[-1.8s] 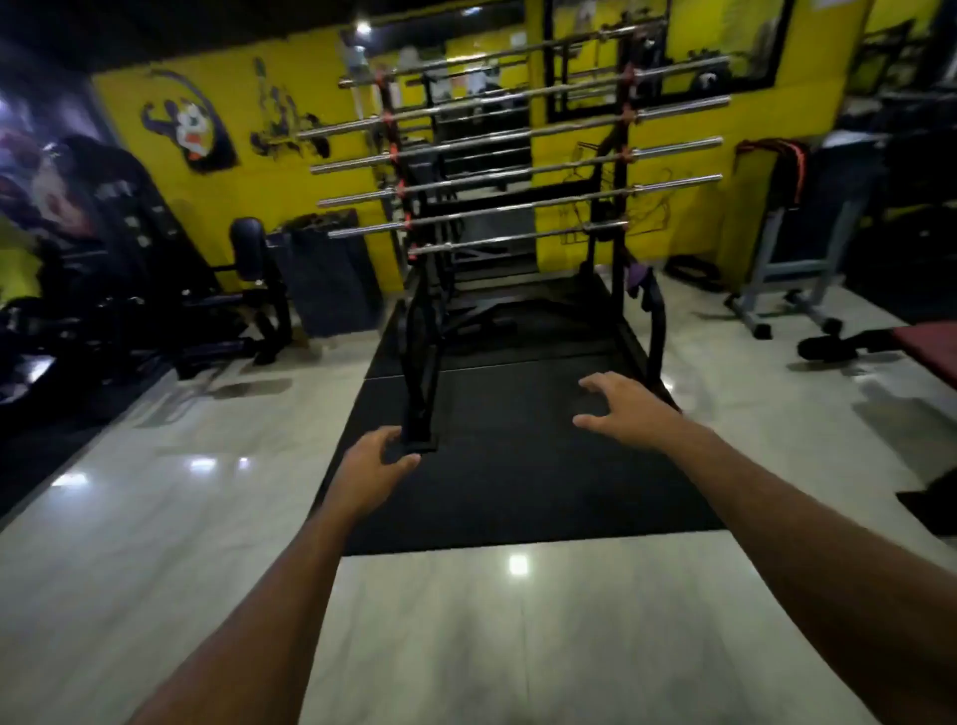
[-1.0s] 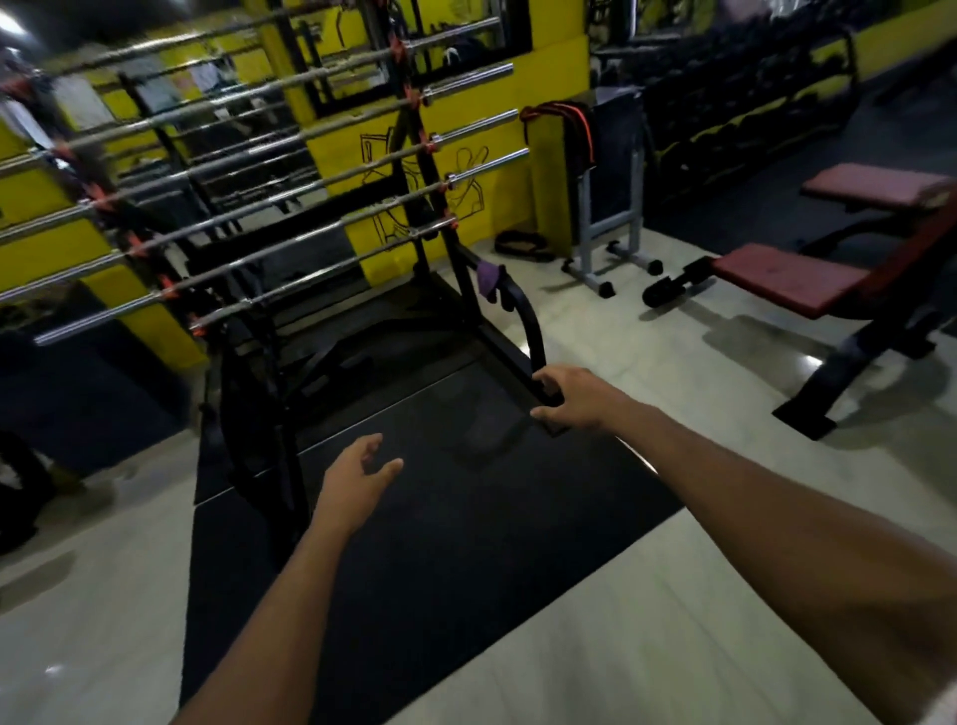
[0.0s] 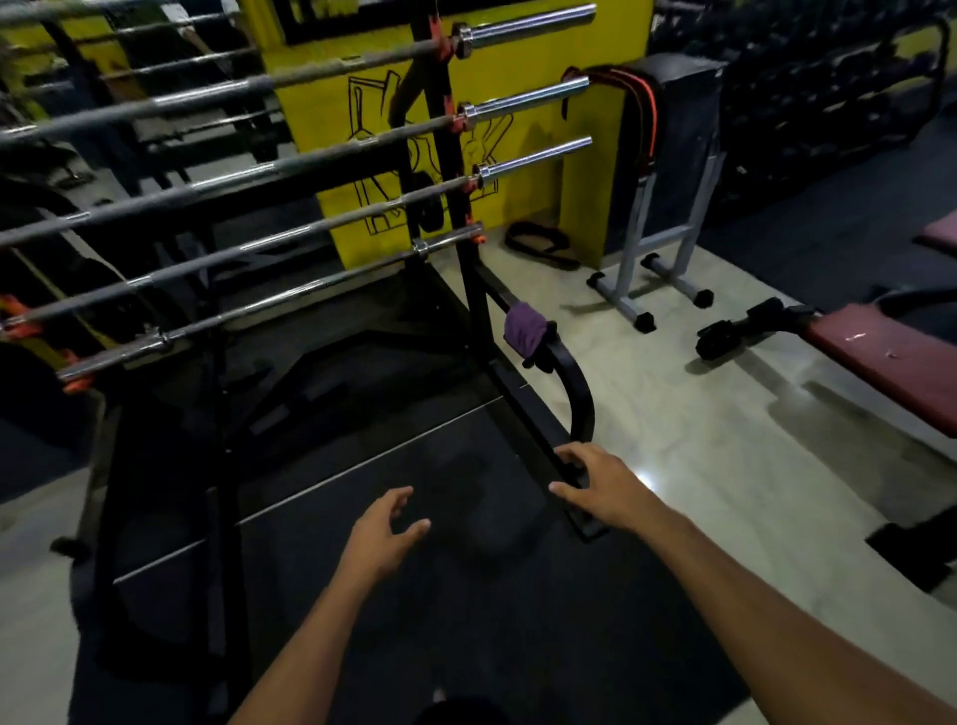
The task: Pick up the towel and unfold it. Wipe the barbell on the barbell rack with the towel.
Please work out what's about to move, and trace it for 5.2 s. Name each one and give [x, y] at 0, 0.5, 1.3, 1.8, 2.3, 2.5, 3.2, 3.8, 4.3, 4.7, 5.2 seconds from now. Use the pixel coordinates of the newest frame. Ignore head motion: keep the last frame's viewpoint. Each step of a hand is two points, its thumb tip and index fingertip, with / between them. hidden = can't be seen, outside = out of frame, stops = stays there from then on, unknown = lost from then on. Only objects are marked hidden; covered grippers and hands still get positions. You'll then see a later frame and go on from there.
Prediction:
purple towel with black edge: [525, 329] [525, 329] [525, 329] [525, 329] [525, 317] [525, 280] [460, 215] [433, 211] [459, 204] [458, 186] [456, 118]
left hand: [428, 527]/[413, 494] [400, 396]/[396, 381] [455, 292]/[458, 284] [498, 298]/[504, 282] [492, 300]/[501, 291] [506, 264]/[507, 274] [446, 186]/[445, 187] [419, 187]/[421, 185] [446, 191]/[451, 189] [445, 160]/[441, 159] [437, 96]/[430, 83]
right hand: [550, 491]/[555, 455] [498, 377]/[506, 364] [511, 313]/[518, 314] [521, 318]/[538, 309] [533, 307]/[535, 309] [520, 276]/[518, 277] [469, 221]/[470, 216] [454, 183]/[445, 184] [466, 165]/[459, 161] [469, 158]/[476, 152] [471, 91]/[472, 76]

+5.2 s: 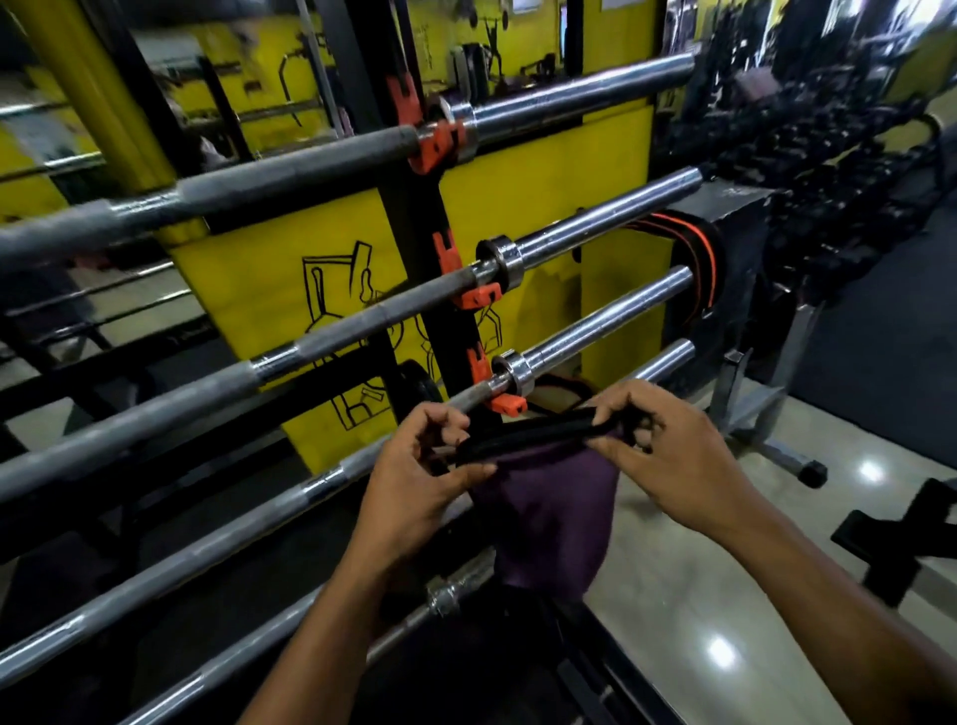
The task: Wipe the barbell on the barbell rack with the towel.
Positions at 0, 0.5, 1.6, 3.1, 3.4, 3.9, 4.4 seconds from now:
purple towel with black edge: [547, 505] [506, 555] [567, 399] outside outside outside outside
left hand: [498, 470]/[474, 437] [451, 430]/[493, 448] [496, 320]/[517, 296] outside outside outside outside
right hand: [586, 446]/[593, 427] [552, 540]/[535, 513] [626, 349]/[626, 289] outside outside outside outside

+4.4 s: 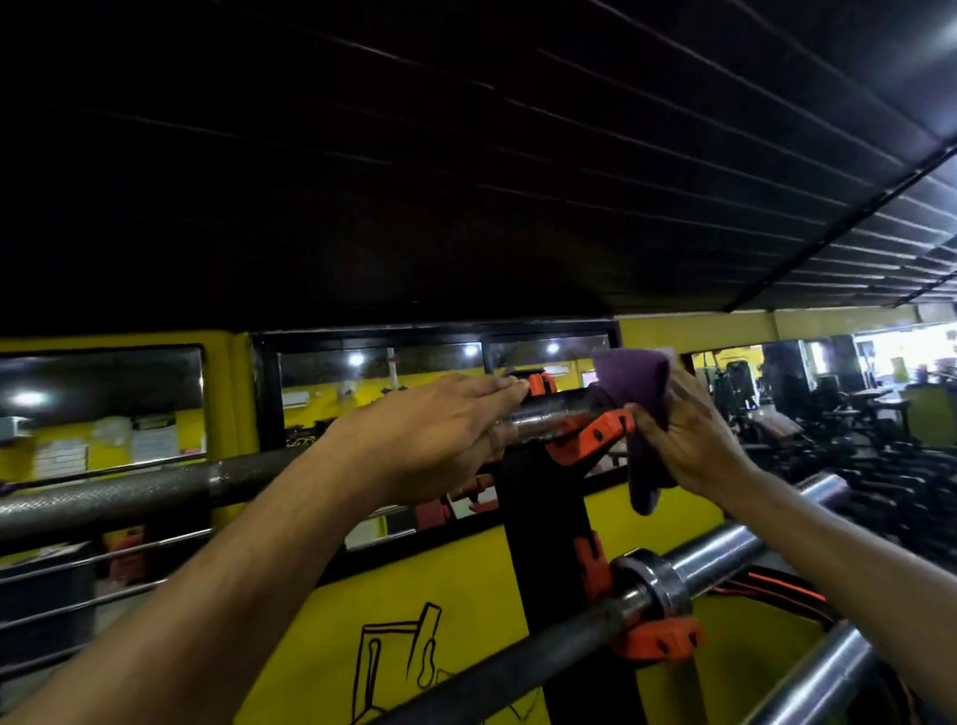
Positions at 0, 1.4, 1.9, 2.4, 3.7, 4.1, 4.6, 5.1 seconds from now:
purple towel with black edge: [637, 404] [520, 437] [509, 417] [536, 474] [660, 416] [623, 508] [638, 454] [646, 487]
left hand: [513, 422]/[529, 375] [339, 443]/[411, 386] [349, 438]/[412, 382] [378, 449]/[413, 388] [558, 393]/[558, 347] [557, 399]/[545, 357] [536, 421]/[523, 359] [541, 424]/[533, 354]
right hand: [624, 403]/[624, 390] [483, 363]/[507, 390] [489, 373]/[507, 392] [535, 415]/[510, 421] [678, 391]/[642, 398] [628, 445]/[617, 463] [655, 416]/[636, 419] [646, 459]/[644, 436]

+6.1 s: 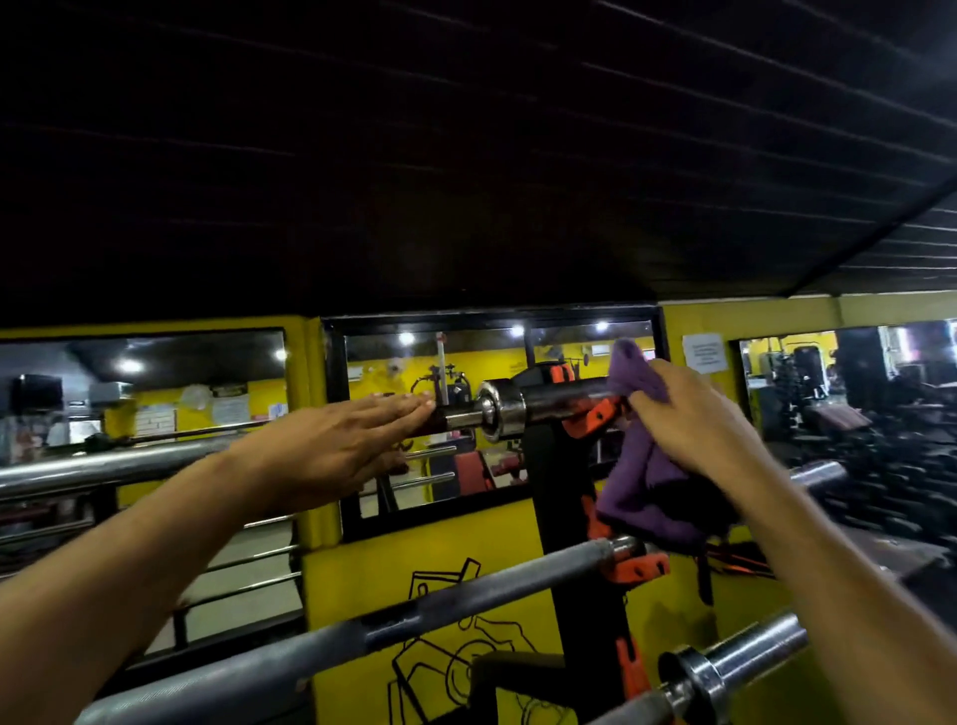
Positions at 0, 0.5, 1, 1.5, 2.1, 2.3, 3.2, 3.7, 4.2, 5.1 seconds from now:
purple towel with black edge: [646, 456] [513, 449] [543, 473] [535, 483] [491, 440] [505, 424] [489, 503] [508, 509] [408, 417] [402, 469]
left hand: [404, 453]/[436, 394] [401, 450]/[430, 391] [405, 457]/[434, 395] [406, 465]/[437, 396] [374, 445]/[397, 398] [372, 444]/[391, 403] [352, 437]/[386, 385] [345, 441]/[384, 394] [240, 433]/[289, 387] [167, 458]/[221, 410]
right hand: [631, 397]/[634, 382] [560, 409]/[589, 416] [576, 443]/[590, 427] [562, 438]/[565, 424] [439, 382]/[449, 400] [432, 394]/[440, 413] [530, 454]/[494, 443] [558, 475]/[536, 459] [410, 384]/[418, 341] [375, 389]/[386, 394]

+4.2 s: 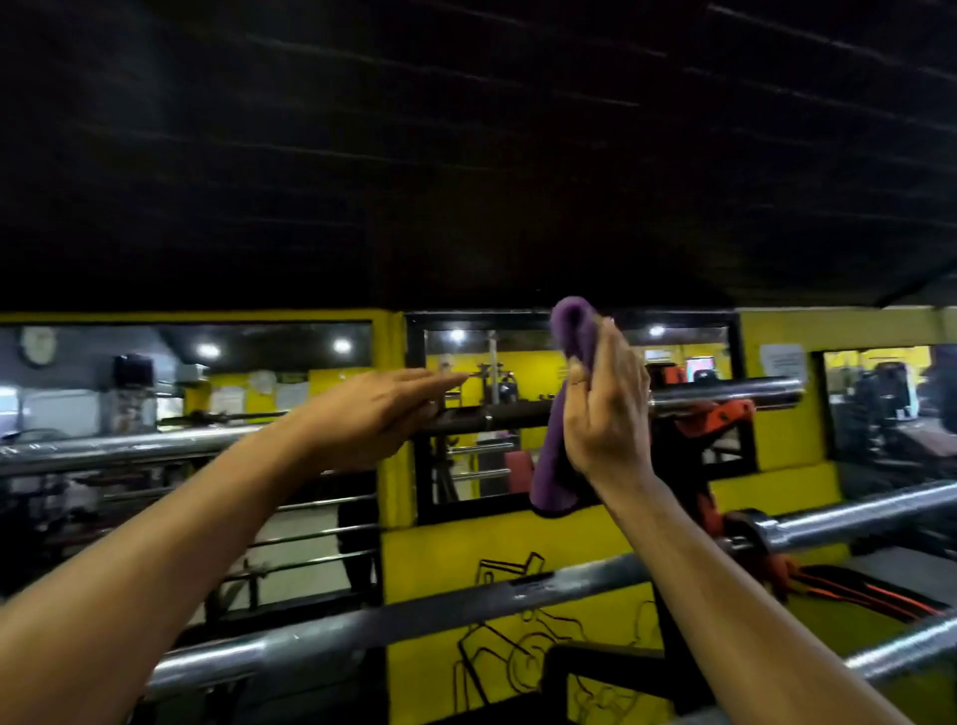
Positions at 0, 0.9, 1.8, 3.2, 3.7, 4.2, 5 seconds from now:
purple towel with black edge: [565, 407] [548, 454] [515, 452] [376, 486] [565, 436] [490, 451] [489, 480]
left hand: [435, 411]/[463, 375] [363, 430]/[411, 391] [343, 439]/[386, 392] [181, 461]/[226, 412] [243, 456]/[290, 417] [231, 458]/[284, 417] [239, 455]/[275, 419]
right hand: [570, 377]/[574, 338] [526, 380]/[529, 386] [487, 366]/[502, 375] [390, 429]/[397, 408] [596, 417]/[594, 409] [530, 421]/[580, 423] [514, 428]/[538, 418]

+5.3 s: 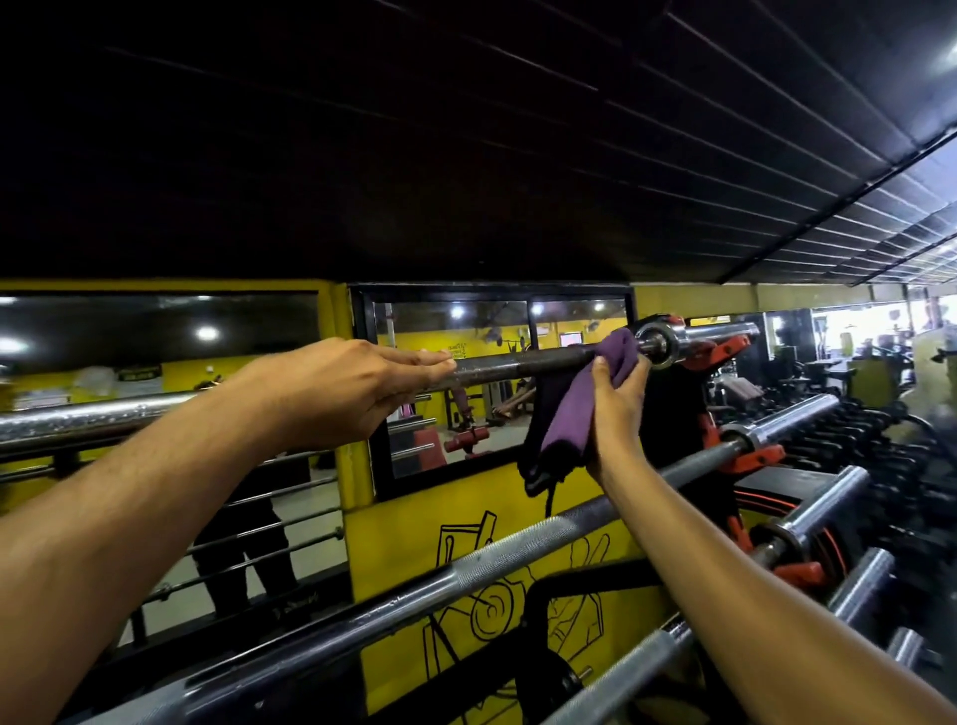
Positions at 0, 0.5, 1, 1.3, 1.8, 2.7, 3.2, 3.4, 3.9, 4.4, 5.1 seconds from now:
purple towel with black edge: [576, 410] [525, 394] [504, 409] [528, 441] [460, 405] [415, 446] [361, 436] [355, 445] [327, 439] [252, 417] [42, 466]
left hand: [424, 385]/[471, 342] [341, 372]/[413, 338] [298, 391]/[369, 361] [295, 385]/[365, 356] [97, 412]/[132, 357] [19, 439]/[57, 372] outside outside outside outside outside
right hand: [603, 358]/[618, 350] [560, 357]/[595, 364] [542, 366]/[576, 368] [556, 374]/[569, 360] [440, 359]/[458, 345] [345, 359]/[364, 363] [317, 328]/[329, 334] [273, 354]/[299, 384] [258, 345]/[290, 380] [226, 301]/[218, 336] outside/[70, 371]

